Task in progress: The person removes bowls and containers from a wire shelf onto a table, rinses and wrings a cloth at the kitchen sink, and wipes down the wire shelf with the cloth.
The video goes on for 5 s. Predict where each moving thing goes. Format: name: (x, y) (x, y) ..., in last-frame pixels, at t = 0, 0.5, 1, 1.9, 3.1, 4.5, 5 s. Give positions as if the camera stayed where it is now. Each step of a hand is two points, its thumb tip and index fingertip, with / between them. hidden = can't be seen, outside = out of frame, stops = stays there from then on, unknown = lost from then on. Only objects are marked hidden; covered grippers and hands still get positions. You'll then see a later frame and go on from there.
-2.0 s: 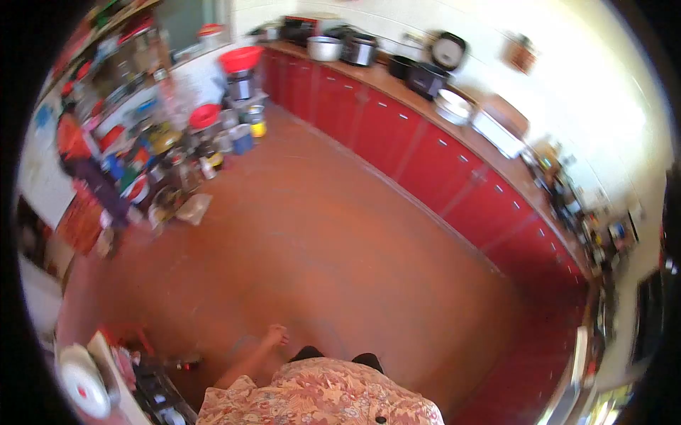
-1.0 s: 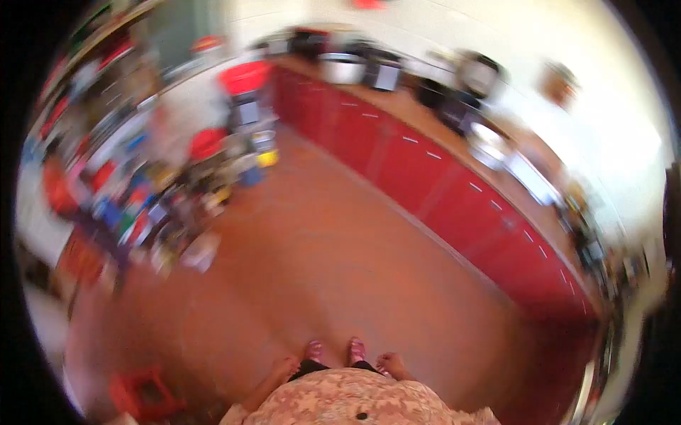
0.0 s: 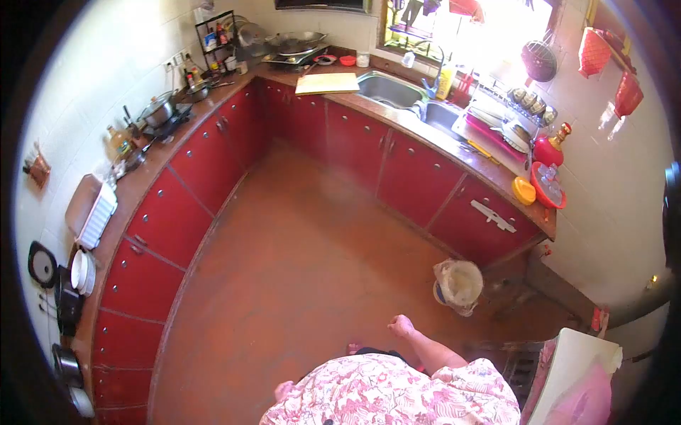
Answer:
gray-blue cleaning cloth: (421, 107) (421, 107) (421, 107) (421, 92) (385, 86) (397, 81) (401, 78)
metal faucet lever: hidden (426, 85) (426, 85) (426, 85) (439, 93) stops
left hand: (287, 381)/(288, 380) (285, 294)/(287, 295) (303, 173)/(304, 175) (360, 105)/(360, 105) (380, 74)/(385, 80) (394, 69)/(400, 73) (394, 65)/(401, 69)
right hand: (388, 326)/(391, 326) (385, 254)/(385, 257) (423, 124)/(421, 125) (427, 91)/(428, 93) (442, 89)/(442, 90) (438, 93)/(440, 93) (417, 84)/(417, 87)

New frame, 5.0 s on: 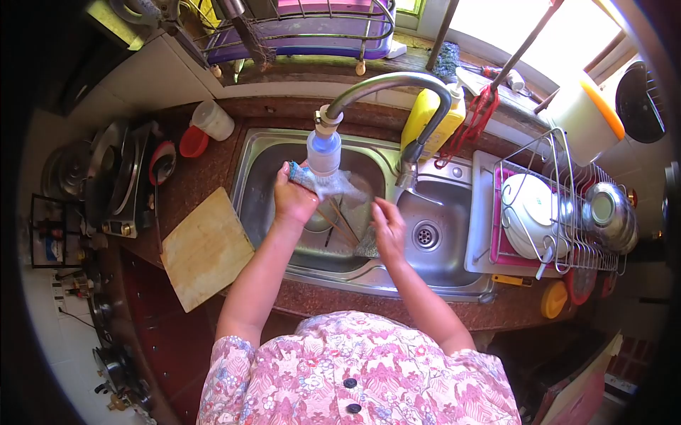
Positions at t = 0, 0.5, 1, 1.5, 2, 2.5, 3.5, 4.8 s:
gray-blue cleaning cloth: (323, 183) (303, 191) (315, 186) (327, 184) (339, 215) (327, 223) (284, 369) outside
left hand: (290, 163)/(312, 155) (305, 187)/(313, 184) (317, 178)/(326, 178) (310, 155)/(327, 151) (325, 185)/(341, 194) (352, 219)/(347, 210) (268, 382)/(279, 371) outside
right hand: (377, 208)/(377, 203) (304, 199)/(306, 198) (316, 194)/(323, 198) (432, 195)/(429, 204) (374, 195)/(355, 201) (321, 240)/(322, 228) (282, 337)/(278, 326) outside

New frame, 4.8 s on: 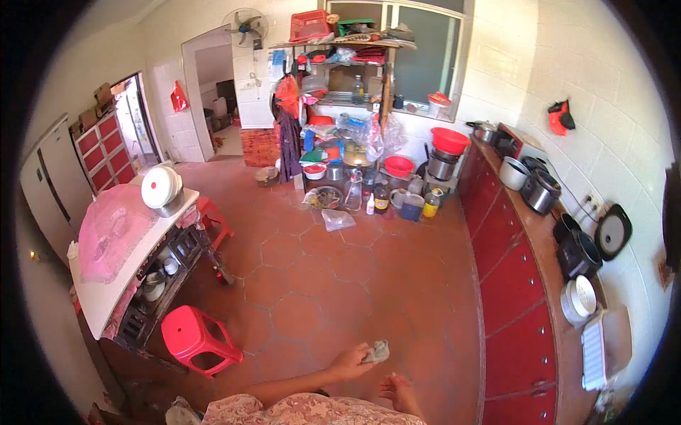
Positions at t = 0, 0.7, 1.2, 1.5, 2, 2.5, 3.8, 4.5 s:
gray-blue cleaning cloth: (377, 352) (346, 232) (345, 188) (346, 155) (351, 100) (352, 98) (340, 97) (364, 96)
left hand: (375, 364)/(375, 356) (329, 227)/(333, 222) (302, 188)/(300, 190) (296, 179)/(294, 182) (289, 162)/(289, 164) (296, 170)/(295, 172) (290, 158)/(290, 158) (356, 87)/(356, 85)
right hand: (393, 374)/(386, 378) (360, 227)/(344, 229) (358, 183)/(347, 185) (347, 147)/(338, 148) (353, 93)/(348, 95) (350, 98)/(352, 99) (341, 99)/(339, 98) (361, 100)/(361, 98)

